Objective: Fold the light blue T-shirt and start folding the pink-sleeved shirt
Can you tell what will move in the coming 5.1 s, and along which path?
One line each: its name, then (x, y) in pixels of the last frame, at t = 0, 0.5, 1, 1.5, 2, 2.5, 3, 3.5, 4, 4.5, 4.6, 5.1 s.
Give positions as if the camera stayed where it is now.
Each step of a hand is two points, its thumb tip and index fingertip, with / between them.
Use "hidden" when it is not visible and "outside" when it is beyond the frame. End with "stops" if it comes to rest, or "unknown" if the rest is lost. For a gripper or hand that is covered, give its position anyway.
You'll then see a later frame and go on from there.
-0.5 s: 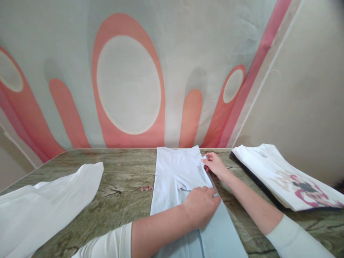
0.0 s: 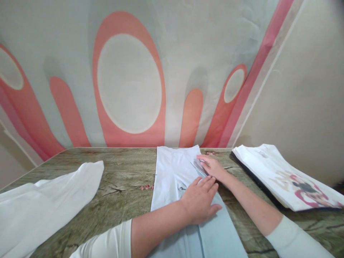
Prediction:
left hand: (223, 207)/(220, 187) (218, 197)/(214, 196) (171, 173)/(168, 162) (177, 177)/(174, 165) (177, 178)/(174, 165) (164, 156)/(157, 148) (160, 149)/(160, 143) (161, 147)/(161, 147) (162, 147)/(161, 147) (160, 146)/(160, 146) stops
right hand: (202, 163)/(196, 159) (199, 167)/(192, 163) (193, 177)/(189, 163) (193, 176)/(189, 163) (191, 153)/(191, 148) (195, 149)/(197, 150) (198, 148)/(197, 146) stops

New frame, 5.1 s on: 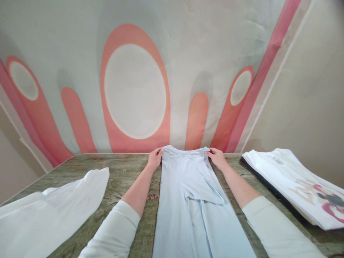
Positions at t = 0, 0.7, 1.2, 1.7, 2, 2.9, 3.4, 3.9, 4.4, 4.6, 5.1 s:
left hand: (164, 150)/(166, 149) (164, 151)/(165, 148) (163, 156)/(166, 150) (165, 154)/(166, 154) (167, 152)/(168, 152) (169, 151)/(168, 153) (178, 159)/(177, 153) (185, 166)/(182, 159) (197, 172)/(196, 161) (202, 176)/(200, 166) (211, 178)/(202, 161)
right hand: (206, 152)/(205, 149) (207, 151)/(206, 148) (202, 164)/(205, 164) (202, 171)/(202, 161) (207, 166)/(203, 166) (213, 175)/(210, 174) (214, 173)/(211, 172) (211, 171)/(213, 170) (211, 171)/(212, 172) (216, 165)/(218, 167) (221, 166)/(222, 169)

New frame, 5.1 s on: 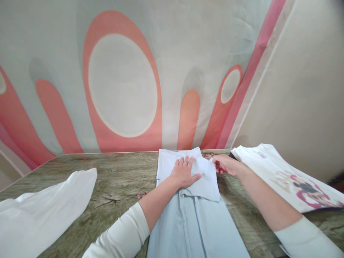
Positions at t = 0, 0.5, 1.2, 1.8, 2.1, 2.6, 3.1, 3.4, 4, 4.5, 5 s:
left hand: (202, 175)/(194, 158) (197, 172)/(189, 160) (222, 208)/(218, 190) (221, 197)/(219, 195) (223, 201)/(221, 196) (248, 251)/(242, 218) (236, 229)/(230, 207) (240, 238)/(232, 215) (230, 214)/(223, 196) (218, 203)/(216, 190) (210, 195)/(210, 184)
right hand: (211, 163)/(212, 165) (209, 164)/(213, 168) (210, 165)/(212, 167) (212, 167)/(212, 166) (212, 167)/(212, 164) (204, 160)/(205, 162) (204, 167)/(199, 165) (201, 164)/(200, 165) (201, 165)/(198, 162) (197, 165)/(193, 159) (198, 152)/(199, 147)

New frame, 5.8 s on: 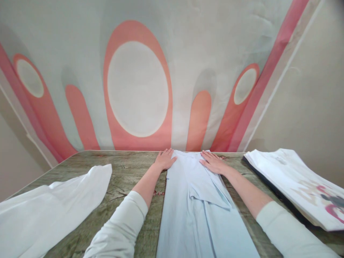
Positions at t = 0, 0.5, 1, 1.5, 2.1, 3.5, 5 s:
light blue T-shirt: (198, 204) (198, 205) (197, 204) (197, 206) (199, 209) (199, 218) (200, 220)
left hand: (177, 157)/(174, 151) (189, 167)/(189, 159) (189, 163)/(185, 155) (188, 160)/(192, 157) (187, 178)/(186, 167) (185, 207)/(185, 190) (185, 208)/(187, 192)
right hand: (201, 161)/(201, 153) (200, 162)/(196, 156) (195, 165)/(194, 156) (193, 170)/(189, 159) (200, 164)/(198, 155) (192, 191)/(189, 191) (194, 208)/(196, 209)

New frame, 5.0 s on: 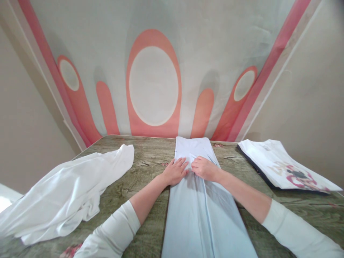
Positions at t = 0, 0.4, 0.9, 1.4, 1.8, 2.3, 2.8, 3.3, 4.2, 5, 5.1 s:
left hand: (188, 171)/(189, 163) (188, 173)/(190, 163) (188, 173)/(190, 164) (188, 173)/(190, 163) (191, 177)/(194, 170) (195, 181)/(196, 170) (195, 181)/(196, 170) (194, 181)/(196, 170) (194, 180)/(196, 169) (203, 179)/(206, 174) (202, 178)/(206, 175)
right hand: (194, 171)/(195, 173) (194, 176)/(194, 177) (196, 180)/(197, 182) (199, 194)/(197, 195) (200, 203)/(200, 205) (200, 208)/(201, 210) (204, 218)/(203, 221) (205, 231)/(205, 232) outside (213, 175)/(209, 174) (214, 175)/(208, 173)

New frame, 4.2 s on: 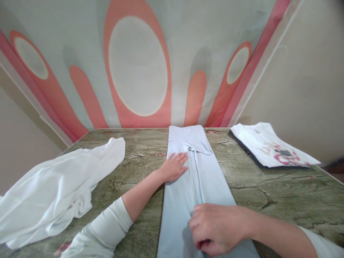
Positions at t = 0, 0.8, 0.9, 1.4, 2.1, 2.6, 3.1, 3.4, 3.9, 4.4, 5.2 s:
left hand: (188, 168)/(189, 157) (196, 166)/(199, 161) (195, 165)/(199, 161) (192, 172)/(203, 171) (194, 174)/(201, 173) (203, 192)/(205, 174) (202, 181)/(203, 166) (196, 159)/(195, 150) (192, 166)/(194, 156) (183, 165)/(187, 156) (179, 182)/(181, 167)
right hand: (205, 254)/(200, 253) (206, 161)/(201, 161) (206, 161)/(201, 160) (206, 164)/(197, 160) (210, 206)/(201, 180) (212, 197)/(207, 174) (214, 179)/(207, 164) (200, 147)/(200, 139) (198, 148)/(198, 140) (194, 150)/(194, 142) (199, 173)/(195, 159)

